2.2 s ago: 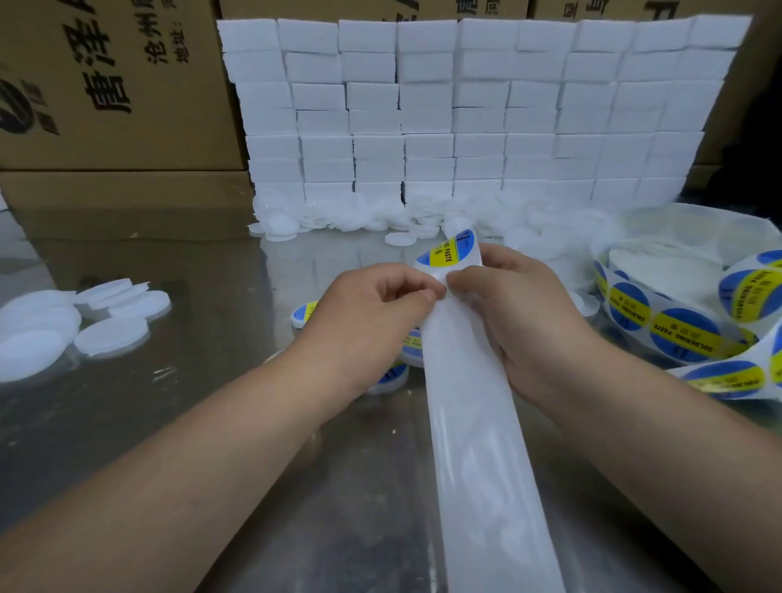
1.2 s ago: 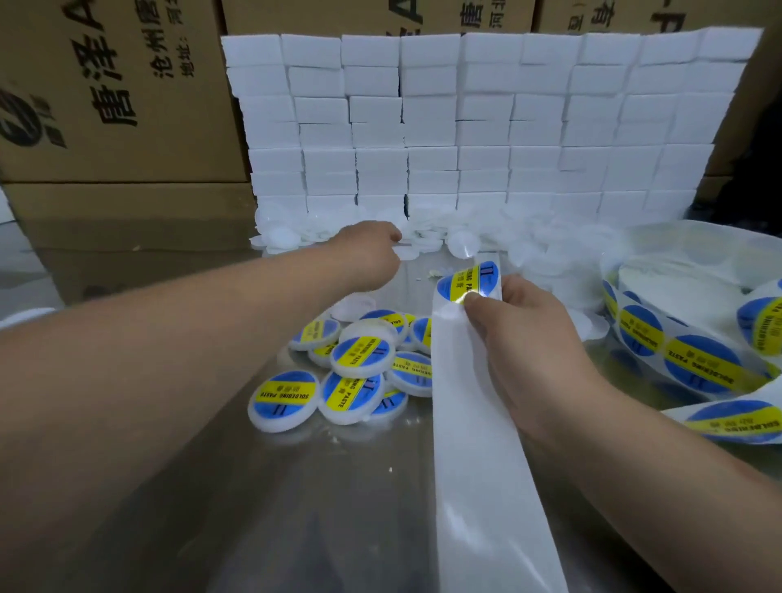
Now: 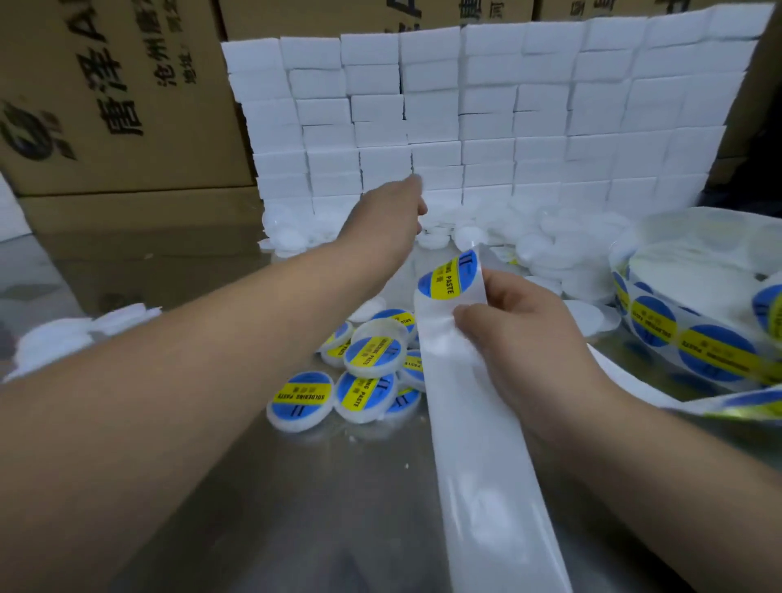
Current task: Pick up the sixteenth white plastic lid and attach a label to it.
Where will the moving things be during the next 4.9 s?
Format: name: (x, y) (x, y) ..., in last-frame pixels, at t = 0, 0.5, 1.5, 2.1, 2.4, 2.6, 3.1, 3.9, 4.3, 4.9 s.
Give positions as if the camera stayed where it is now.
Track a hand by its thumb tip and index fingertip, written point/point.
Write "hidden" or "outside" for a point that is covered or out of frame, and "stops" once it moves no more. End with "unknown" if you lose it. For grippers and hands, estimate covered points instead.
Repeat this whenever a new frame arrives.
label backing strip: (470, 416) (471, 423) (494, 418) (503, 418) (495, 428) (495, 430) (499, 432) (499, 431) (493, 435) (474, 440)
white plastic lid: (409, 284) (401, 328) (338, 308) (306, 274) (350, 303) (358, 305) (381, 316) (388, 316) (392, 318) (410, 333)
round blue and yellow label: (448, 276) (434, 292) (421, 288) (446, 271) (398, 306) (389, 315) (399, 311) (399, 309) (403, 309) (416, 326)
left hand: (411, 185)/(427, 209) (456, 310)/(450, 283) (421, 283)/(370, 288) (336, 247)/(348, 231) (353, 255)/(378, 233) (357, 259)/(401, 249) (414, 277)/(425, 254) (427, 285)/(432, 253) (425, 286)/(444, 262) (406, 263)/(427, 291)
right hand: (456, 315)/(424, 293) (449, 309)/(413, 305) (462, 261)/(439, 311) (474, 271)/(467, 294) (424, 297)/(416, 319) (414, 303)/(409, 331) (421, 296)/(406, 315) (423, 293)/(412, 319) (421, 296)/(423, 326) (422, 291)/(432, 334)

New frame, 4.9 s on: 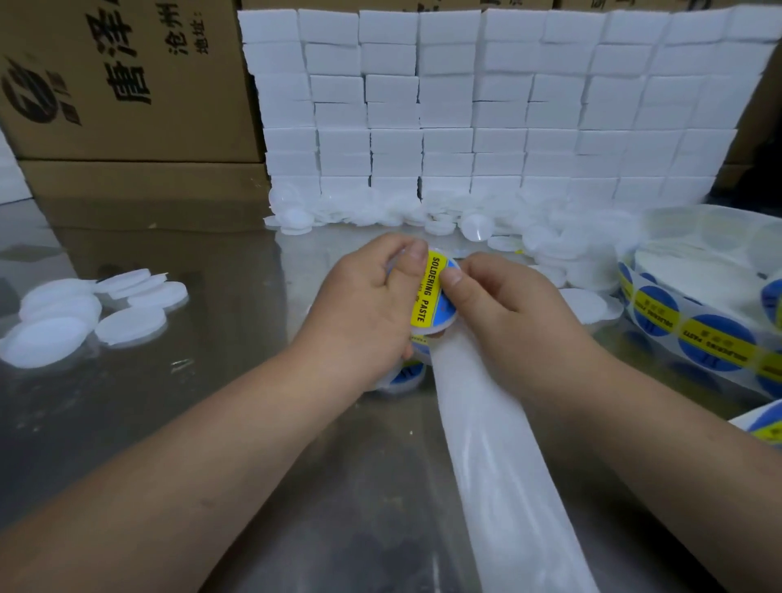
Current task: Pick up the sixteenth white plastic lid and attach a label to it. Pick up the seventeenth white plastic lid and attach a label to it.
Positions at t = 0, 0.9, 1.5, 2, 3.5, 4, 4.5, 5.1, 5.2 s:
label backing strip: (479, 410) (495, 399) (475, 396) (454, 350) (487, 381) (477, 350) (466, 313) (474, 359) (475, 366)
white plastic lid: (429, 293) (409, 283) hidden hidden (399, 323) stops
round blue and yellow label: (430, 293) (410, 283) hidden hidden (399, 321) stops
round blue and yellow label: hidden hidden hidden hidden (512, 278) (498, 269) (482, 258) (486, 270) (484, 272)
left hand: (422, 232)/(442, 261) (388, 243)/(405, 254) (422, 253)/(440, 231) (407, 244)/(416, 210) (353, 228)/(364, 204) (334, 218)/(305, 188) (365, 219)/(349, 193) (387, 178)/(372, 182) (385, 174)/(369, 177)
right hand: (436, 263)/(442, 307) (471, 243)/(456, 301) (449, 291)/(439, 262) (493, 228)/(482, 254) (507, 296)/(521, 290) unknown

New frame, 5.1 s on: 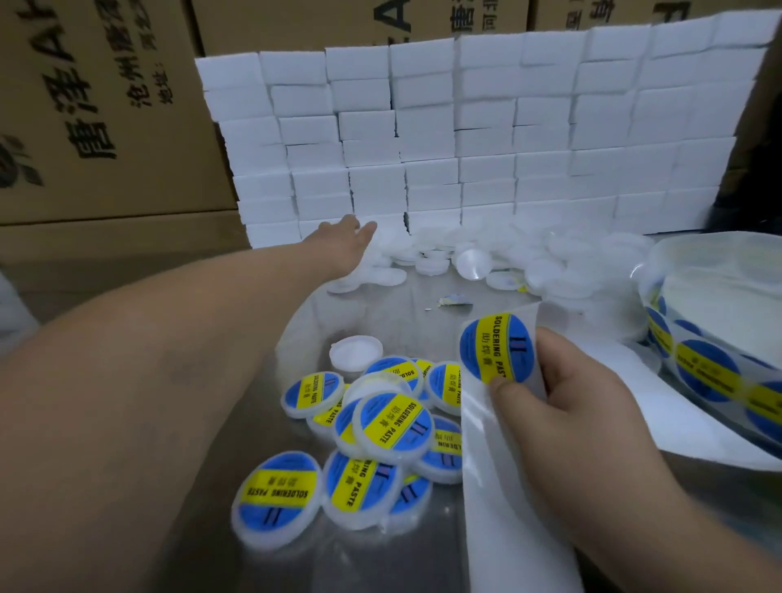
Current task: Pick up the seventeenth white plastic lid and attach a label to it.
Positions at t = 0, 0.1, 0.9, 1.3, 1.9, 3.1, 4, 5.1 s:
label backing strip: (495, 477) (498, 486) (504, 541) (495, 541) (492, 528) (579, 572) outside (595, 587)
white plastic lid: hidden hidden (410, 352) (409, 386) (357, 325) (345, 333) (398, 361) (405, 371)
round blue and yellow label: (496, 350) (493, 352) (476, 340) (462, 344) (363, 293) (442, 349) (412, 378) (413, 378)
left hand: (369, 222)/(353, 225) (366, 218)/(349, 221) (440, 350)/(450, 309) (464, 377)/(448, 339) (332, 290)/(356, 344) (329, 288)/(355, 281) (430, 341)/(435, 312) (436, 349)/(447, 322)
right hand: (495, 378)/(477, 352) (492, 379)/(473, 369) (490, 387)/(463, 386) (457, 371)/(457, 378) (445, 386)/(423, 339) (464, 332)/(456, 368) (433, 373)/(423, 399) (437, 364)/(422, 382)

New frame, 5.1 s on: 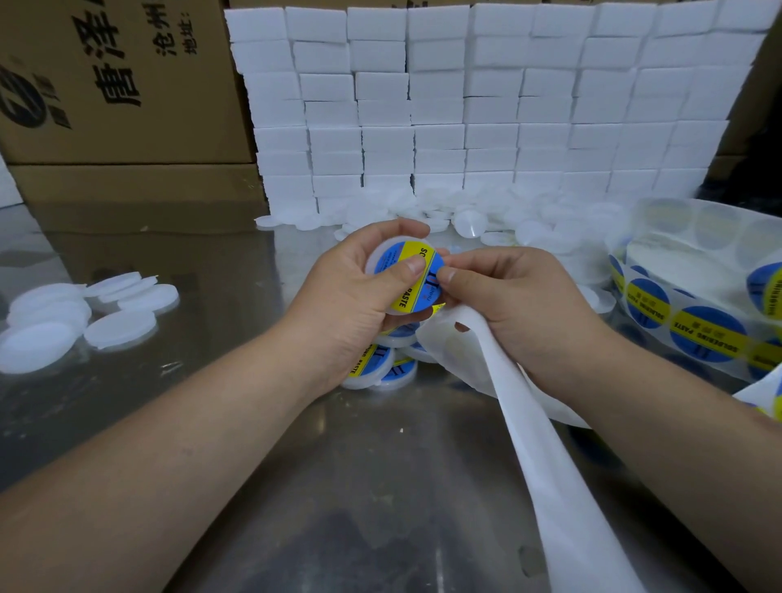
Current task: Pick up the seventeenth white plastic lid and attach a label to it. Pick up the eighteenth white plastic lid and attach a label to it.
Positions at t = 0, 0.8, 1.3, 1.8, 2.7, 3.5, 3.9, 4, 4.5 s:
label backing strip: (523, 410) (497, 408) (506, 414) (505, 407) (437, 378) (517, 373) (501, 331) (495, 321) (478, 305)
white plastic lid: (402, 271) (412, 265) (439, 294) (411, 272) hidden (393, 308) stops
round blue and yellow label: (408, 276) (414, 264) (440, 295) (414, 272) hidden (396, 306) stops
round blue and yellow label: hidden hidden hidden hidden hidden (519, 259) (505, 262) (503, 263) (489, 266)
left hand: (427, 253)/(436, 228) (420, 220)/(432, 236) (427, 238)/(421, 291) (405, 252)/(400, 243) (389, 232)/(395, 191) (376, 227)/(399, 197) (365, 213)/(364, 186) (367, 218)/(360, 189) (373, 222)/(363, 205)
right hand: (427, 265)/(414, 270) (443, 250)/(440, 296) (431, 237)/(466, 311) (466, 234)/(453, 281) (503, 203)/(480, 233) (532, 239)/(548, 172) (513, 232)/(529, 171) (509, 238)/(520, 179) (493, 242)/(496, 200)

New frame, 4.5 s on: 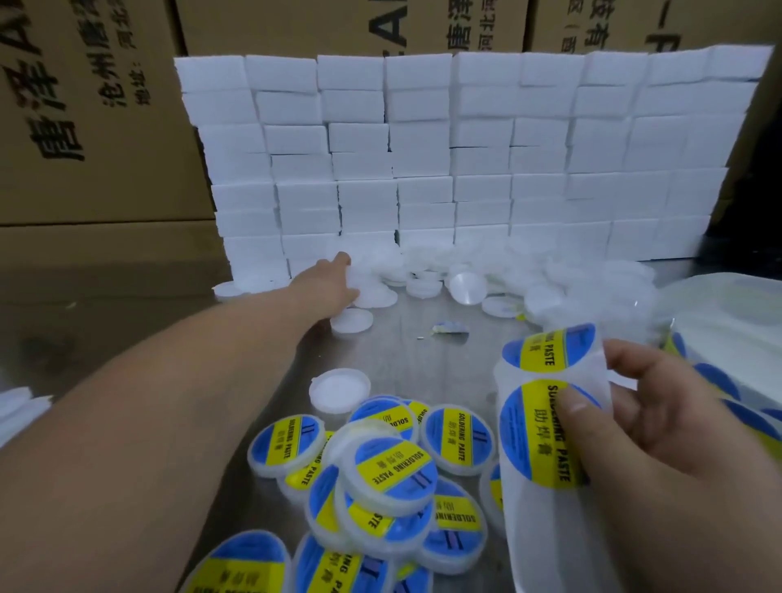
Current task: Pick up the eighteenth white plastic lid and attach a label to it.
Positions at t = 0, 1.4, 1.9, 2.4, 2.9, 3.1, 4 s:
label backing strip: (544, 514) outside outside outside outside outside outside
white plastic lid: hidden (403, 468) (393, 488) (400, 473) (408, 474) (376, 473) (346, 449)
round blue and yellow label: (550, 433) (454, 429) (445, 449) (451, 441) (450, 454) (453, 448) (421, 415)
left hand: (354, 287)/(341, 267) (493, 488)/(450, 386) (481, 463)/(477, 468) (462, 463)/(464, 428) (475, 461)/(467, 427) (439, 424)/(474, 463) (401, 405)/(430, 460)
right hand: (550, 387)/(549, 319) (465, 434)/(439, 465) (464, 434)/(457, 471) (453, 441)/(455, 482) (470, 466)/(451, 506) (469, 457)/(471, 495) (471, 449)/(412, 442)

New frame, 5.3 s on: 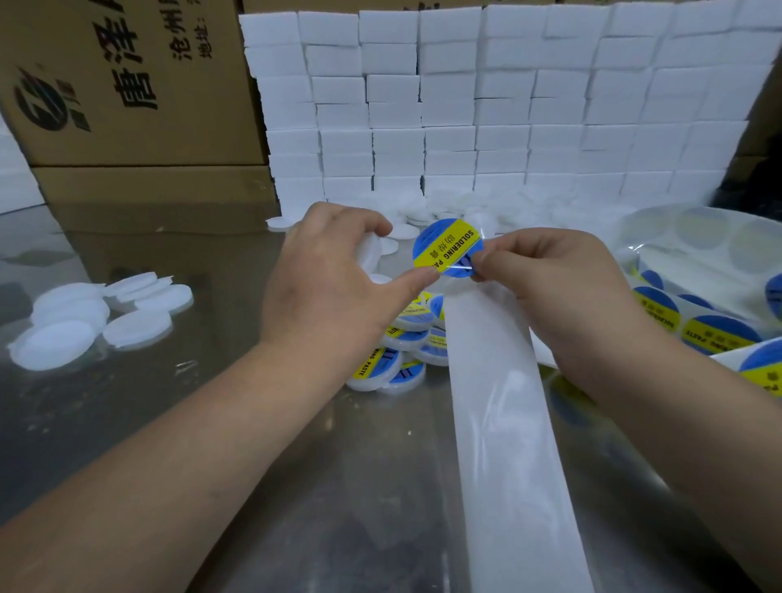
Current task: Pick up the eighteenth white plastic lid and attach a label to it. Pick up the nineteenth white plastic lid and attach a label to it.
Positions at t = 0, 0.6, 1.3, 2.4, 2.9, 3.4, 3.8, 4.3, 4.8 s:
label backing strip: (499, 391) (488, 394) (484, 395) (486, 396) (505, 398) (479, 411) (476, 400) (463, 388) (441, 387)
white plastic lid: (368, 252) (345, 263) (399, 257) (406, 261) (387, 244) (428, 283) (402, 299) hidden hidden
round blue and yellow label: (448, 248) (421, 263) (408, 261) (410, 263) (388, 244) (430, 282) (403, 298) hidden hidden
left hand: (439, 262)/(401, 226) (344, 239)/(379, 230) (389, 244)/(406, 206) (411, 235)/(420, 209) (382, 211)/(395, 183) (433, 243)/(451, 244) (387, 249)/(376, 255) (429, 258)/(433, 210) (457, 257)/(469, 242)
right hand: (464, 254)/(458, 263) (440, 263)/(441, 281) (434, 276)/(418, 276) (437, 275)/(423, 284) (477, 216)/(463, 278) (442, 255)/(465, 308) (451, 287)/(422, 258) (447, 269)/(438, 235) (483, 200)/(477, 266)

